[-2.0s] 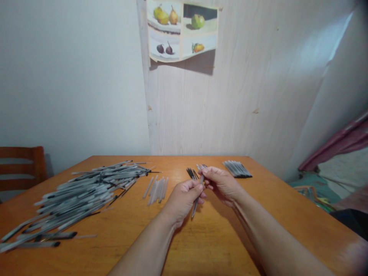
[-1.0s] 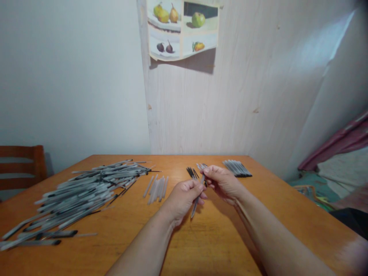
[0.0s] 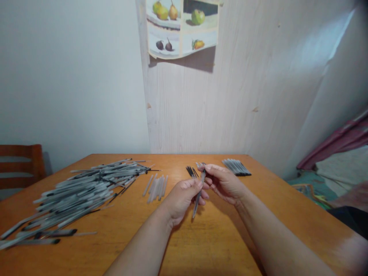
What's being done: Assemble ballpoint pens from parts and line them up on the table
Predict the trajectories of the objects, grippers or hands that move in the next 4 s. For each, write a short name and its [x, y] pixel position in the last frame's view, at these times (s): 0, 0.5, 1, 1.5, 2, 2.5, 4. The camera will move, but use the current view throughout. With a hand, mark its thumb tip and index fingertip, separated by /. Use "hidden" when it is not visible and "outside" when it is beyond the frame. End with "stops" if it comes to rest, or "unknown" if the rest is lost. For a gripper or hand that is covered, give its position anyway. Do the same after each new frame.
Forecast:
translucent pen barrel with refill: [198, 196] [198, 196] [196, 195] [197, 196] [198, 185] [198, 186] [188, 188]
left hand: [203, 182]/[207, 189] [204, 183]/[205, 190] [205, 182]/[200, 188] [205, 183]/[202, 190] [204, 184]/[199, 189] [204, 183]/[201, 187] [192, 177]/[193, 182]
right hand: [208, 167]/[200, 171] [203, 169]/[201, 173] [202, 167]/[206, 176] [204, 169]/[202, 173] [201, 168]/[205, 175] [205, 165]/[204, 174] [201, 185]/[202, 187]

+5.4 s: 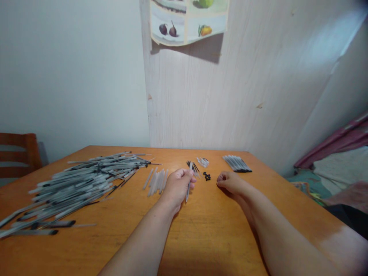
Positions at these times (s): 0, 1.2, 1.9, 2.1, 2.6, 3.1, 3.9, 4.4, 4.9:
translucent pen barrel with refill: [189, 182] [189, 183] [189, 183] [189, 184] [189, 184] [190, 185] [200, 183] stops
small black end plug: hidden hidden hidden [207, 185] [207, 184] [206, 185] [208, 170] stops
left hand: [194, 171]/[194, 177] [193, 172]/[194, 178] [194, 173]/[195, 178] [195, 173]/[195, 178] [195, 174]/[195, 180] [196, 173]/[196, 180] [206, 183]/[204, 188] stops

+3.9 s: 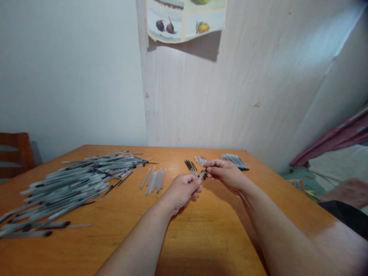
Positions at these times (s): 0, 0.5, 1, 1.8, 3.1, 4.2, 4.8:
right hand: [207, 170]/[206, 168] [207, 171]/[207, 169] [205, 173]/[206, 170] [205, 172]/[206, 174] [203, 168]/[209, 176] [202, 168]/[208, 175] [203, 166]/[206, 174]

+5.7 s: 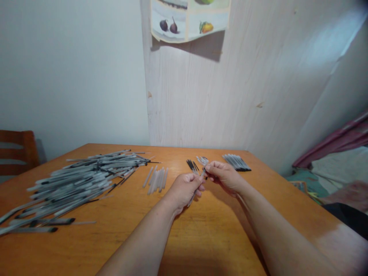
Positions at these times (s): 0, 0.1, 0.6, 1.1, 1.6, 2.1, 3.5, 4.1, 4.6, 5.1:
translucent pen barrel with refill: [196, 189] [196, 189] [195, 188] [195, 188] [196, 183] [188, 183] [184, 178] [184, 178] [181, 173] [177, 168]
small black end plug: [204, 169] [204, 169] [204, 166] [203, 168] [202, 168] [191, 164] [177, 163] [178, 163] [173, 159] [165, 157]
clear pen cap: hidden hidden hidden hidden hidden hidden hidden [203, 162] [202, 161] [196, 182]
left hand: [204, 178]/[204, 185] [205, 178]/[203, 185] [204, 176]/[203, 183] [205, 177]/[202, 184] [203, 178]/[200, 184] [195, 172]/[193, 177] [184, 171]/[185, 172] [184, 172]/[185, 173] [182, 167]/[181, 168] [175, 163]/[175, 165]
right hand: [206, 168]/[209, 174] [205, 168]/[209, 174] [206, 165]/[206, 172] [204, 166]/[207, 173] [202, 165]/[206, 173] [213, 161]/[214, 165] [206, 169]/[206, 167] [204, 169]/[206, 170] [203, 163]/[204, 163] [196, 184]/[197, 185]

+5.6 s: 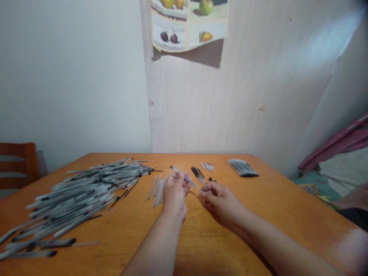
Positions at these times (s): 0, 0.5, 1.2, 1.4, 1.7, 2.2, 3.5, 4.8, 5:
small black end plug: [171, 166] [176, 168] [175, 171] [175, 172] [176, 171] [176, 172] [175, 175] [174, 169] [175, 168]
clear pen cap: [202, 192] [203, 192] [205, 188] [205, 188] [206, 188] [206, 187] [204, 185] [205, 188] [205, 188]
left hand: [183, 172]/[183, 175] [187, 173]/[186, 176] [191, 177]/[189, 179] [192, 177]/[191, 179] [193, 177]/[191, 179] [193, 178]/[192, 180] [192, 177]/[191, 180] [192, 175]/[190, 177] [194, 175]/[191, 177]
right hand: [202, 194]/[203, 195] [202, 193]/[203, 194] [206, 189]/[208, 192] stops

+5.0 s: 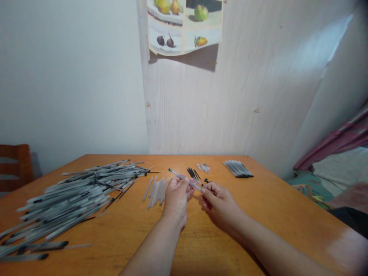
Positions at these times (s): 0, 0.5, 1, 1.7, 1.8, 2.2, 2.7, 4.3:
translucent pen barrel with refill: [185, 179] [187, 180] [190, 182] [195, 186] [196, 187] [198, 185] [199, 187] [251, 162]
small black end plug: [170, 169] [173, 168] [180, 165] [190, 165] [195, 165] [210, 175] hidden hidden
clear pen cap: [200, 189] [200, 192] [200, 198] [199, 206] [198, 207] hidden hidden [244, 152]
left hand: [188, 176]/[186, 178] [190, 178]/[188, 177] [193, 180]/[192, 176] [199, 183]/[199, 179] [201, 184]/[201, 180] [205, 190]/[206, 184] [195, 191]/[200, 186] [192, 189]/[191, 180]
right hand: [202, 189]/[205, 196] [205, 185]/[208, 192] [208, 183]/[210, 190] [212, 180]/[213, 186] [213, 179]/[213, 185] [217, 174]/[216, 182] [212, 186]/[214, 190] [257, 169]/[255, 173]

